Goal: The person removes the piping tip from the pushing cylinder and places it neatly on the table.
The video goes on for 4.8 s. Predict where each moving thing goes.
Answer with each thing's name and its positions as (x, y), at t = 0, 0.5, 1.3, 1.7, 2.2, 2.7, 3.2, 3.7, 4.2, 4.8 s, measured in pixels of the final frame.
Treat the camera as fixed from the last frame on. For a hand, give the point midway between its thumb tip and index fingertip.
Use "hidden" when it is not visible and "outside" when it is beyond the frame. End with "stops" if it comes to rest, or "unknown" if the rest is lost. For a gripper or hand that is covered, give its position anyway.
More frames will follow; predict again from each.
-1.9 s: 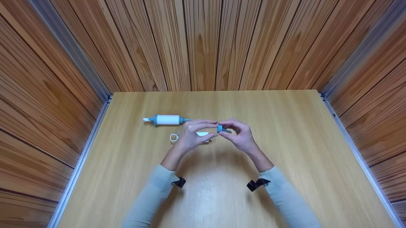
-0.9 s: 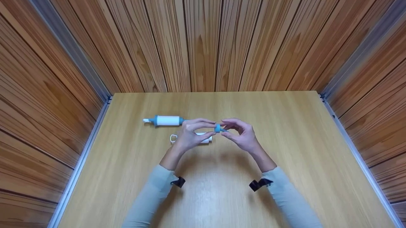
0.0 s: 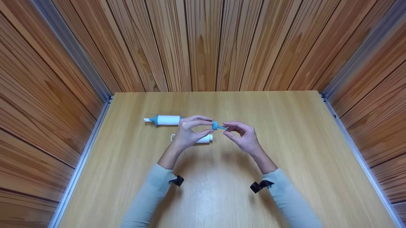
thin blue piping tip: (221, 127) (219, 129) (220, 130) (221, 129) (212, 129) (221, 129) (221, 128) (216, 129) stops

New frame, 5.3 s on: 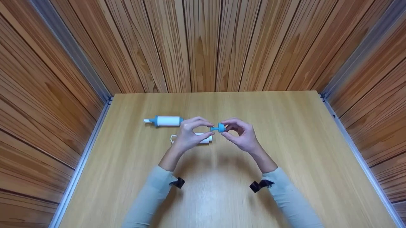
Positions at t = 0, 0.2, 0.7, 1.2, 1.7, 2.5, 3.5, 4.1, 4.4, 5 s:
blue screw collar ring: (221, 128) (223, 127) (229, 127) (235, 127) (241, 125) (259, 123) (268, 118) (265, 123) (264, 125) (264, 130)
thin blue piping tip: (216, 129) (216, 129) (217, 129) (216, 128) (219, 125) (228, 121) (234, 118) (235, 120) (238, 124) (243, 131)
left hand: (217, 130) (216, 130) (216, 129) (216, 130) (218, 126) (227, 122) (233, 119) (236, 121) (238, 124) (243, 131)
right hand: (226, 129) (227, 129) (233, 129) (239, 129) (245, 127) (264, 125) (273, 119) (269, 124) (268, 127) (268, 131)

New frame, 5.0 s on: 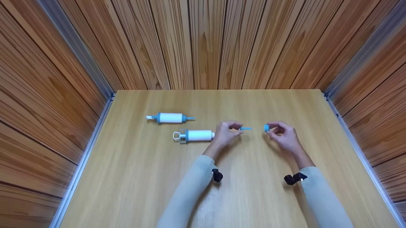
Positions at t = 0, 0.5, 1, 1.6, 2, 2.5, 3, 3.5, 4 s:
blue screw collar ring: (266, 128) (266, 132) (267, 133) (268, 135) stops
thin blue piping tip: (246, 129) (246, 134) (245, 135) stops
left hand: (246, 129) (246, 134) (245, 136) (246, 137) (246, 137) (247, 138) (245, 134) (242, 126) (229, 118)
right hand: (271, 129) (270, 133) (271, 134) (271, 136) (270, 136) (270, 136) (271, 133) (270, 127) (260, 124)

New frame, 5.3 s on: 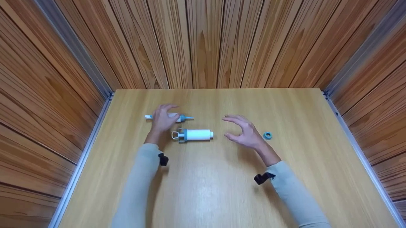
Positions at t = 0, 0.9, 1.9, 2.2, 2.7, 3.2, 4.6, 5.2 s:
white and blue icing syringe with nozzle: (171, 117) (170, 120) (169, 121) (169, 120) (171, 117) (175, 117) (196, 119) (203, 123)
left hand: (183, 111) (171, 120) (170, 122) (170, 120) (171, 118) (176, 118) (196, 120) (205, 123)
right hand: (227, 127) (222, 126) (226, 123) (229, 117) (229, 114) (227, 115) (225, 121) (224, 123)

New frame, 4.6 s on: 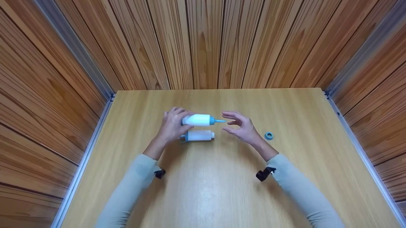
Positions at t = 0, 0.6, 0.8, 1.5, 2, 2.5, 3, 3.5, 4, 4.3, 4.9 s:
white and blue icing syringe with nozzle: (197, 120) (204, 123) (206, 124) (208, 125) (209, 126) (211, 127) stops
left hand: (197, 120) (206, 124) (207, 125) (209, 126) (211, 127) (212, 128) (213, 129) stops
right hand: (226, 121) (225, 124) (225, 125) (228, 126) (230, 127) (231, 128) stops

